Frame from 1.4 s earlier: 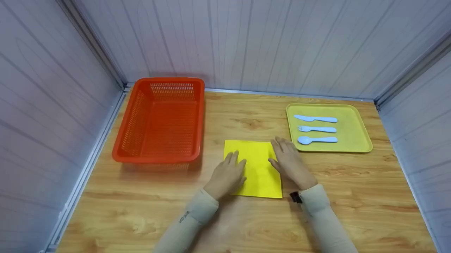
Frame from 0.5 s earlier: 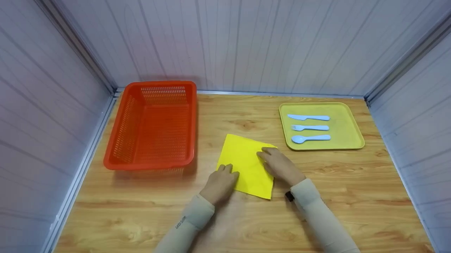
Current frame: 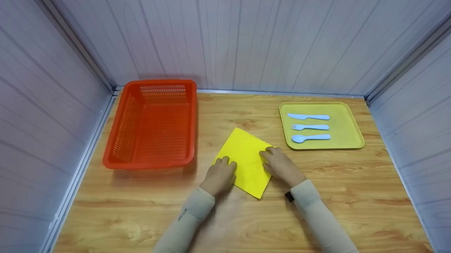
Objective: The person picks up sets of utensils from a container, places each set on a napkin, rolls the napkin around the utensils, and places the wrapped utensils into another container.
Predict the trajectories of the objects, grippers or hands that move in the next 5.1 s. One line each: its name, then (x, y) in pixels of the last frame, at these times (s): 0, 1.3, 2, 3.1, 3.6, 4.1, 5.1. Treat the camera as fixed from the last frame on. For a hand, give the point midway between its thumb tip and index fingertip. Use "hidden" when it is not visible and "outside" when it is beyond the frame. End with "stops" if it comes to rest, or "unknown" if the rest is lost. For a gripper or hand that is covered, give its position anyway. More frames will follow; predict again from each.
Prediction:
light blue plastic spoon: (311, 138) (311, 138) (311, 138) (310, 138) (310, 138) (306, 134) (253, 138)
left hand: (230, 170) (232, 163) (233, 164) (288, 151) (287, 151) (271, 150) (229, 158)
right hand: (259, 157) (261, 160) (262, 158) (307, 136) (306, 137) (300, 134) (250, 135)

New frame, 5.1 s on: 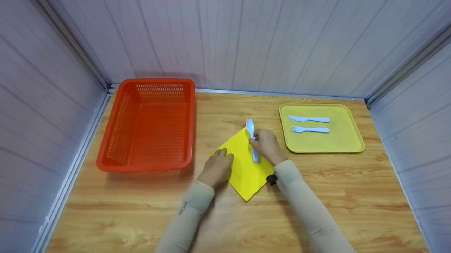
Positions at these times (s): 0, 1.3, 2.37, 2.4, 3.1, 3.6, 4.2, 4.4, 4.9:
light blue plastic spoon: (252, 141) (242, 142) stops
light blue plastic fork: (311, 129) (311, 129) (311, 129) (311, 129) (308, 129) (308, 129) (284, 129) (271, 134) (253, 140)
left hand: (227, 160) (228, 161) (258, 154) (261, 154) (291, 156) (291, 156) (270, 152) (258, 150) (233, 156)
right hand: (249, 137) (238, 141) (267, 128) (270, 128) (303, 128) (304, 128) (281, 128) (267, 132) (250, 137)

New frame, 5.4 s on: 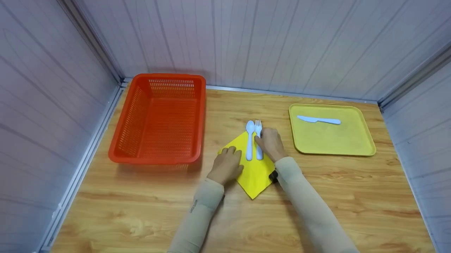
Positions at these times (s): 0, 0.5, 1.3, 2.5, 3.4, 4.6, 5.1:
light blue plastic knife: (319, 119) (319, 119) (319, 119) (319, 119) (319, 120) (318, 119) (308, 117)
left hand: (239, 158) (238, 159) (238, 159) (258, 152) (302, 159) (303, 159) (289, 158)
right hand: (256, 138) (255, 136) (256, 138) (286, 128) (314, 118) (318, 120) (306, 114)

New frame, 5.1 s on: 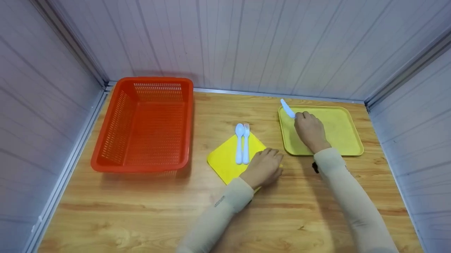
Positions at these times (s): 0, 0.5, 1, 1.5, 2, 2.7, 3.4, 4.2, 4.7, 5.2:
light blue plastic knife: (297, 119) (273, 129) (258, 142) (254, 143) stops
left hand: (279, 160) (233, 156) (226, 163) (226, 164) (227, 163) (229, 165) (226, 175) (226, 166) (223, 164) (222, 158)
right hand: (295, 116) (272, 129) (256, 140) (252, 141) (250, 141) (254, 151) (260, 176) (259, 169) (259, 171) (262, 159)

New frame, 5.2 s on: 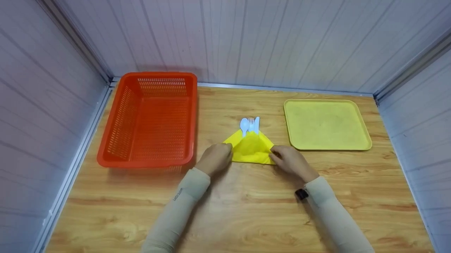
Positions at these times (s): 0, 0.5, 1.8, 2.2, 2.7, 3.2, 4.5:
left hand: (227, 153) (226, 147) (256, 161) (256, 160) stops
right hand: (267, 154) (267, 150) (267, 150) (269, 147) (269, 148) (273, 154) (259, 147)

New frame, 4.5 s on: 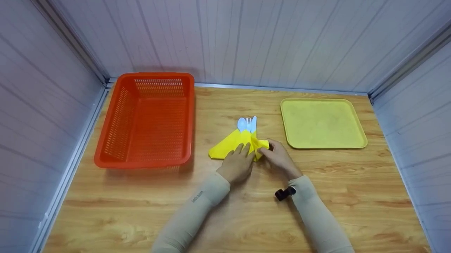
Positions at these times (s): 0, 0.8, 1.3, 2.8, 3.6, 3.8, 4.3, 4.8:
left hand: (252, 156) (236, 158) (234, 159) (230, 160) (218, 152) (224, 151) (233, 154) (240, 154)
right hand: (256, 146) (251, 145) (250, 152) (239, 152) (239, 152) (239, 152) (239, 152) (242, 150)

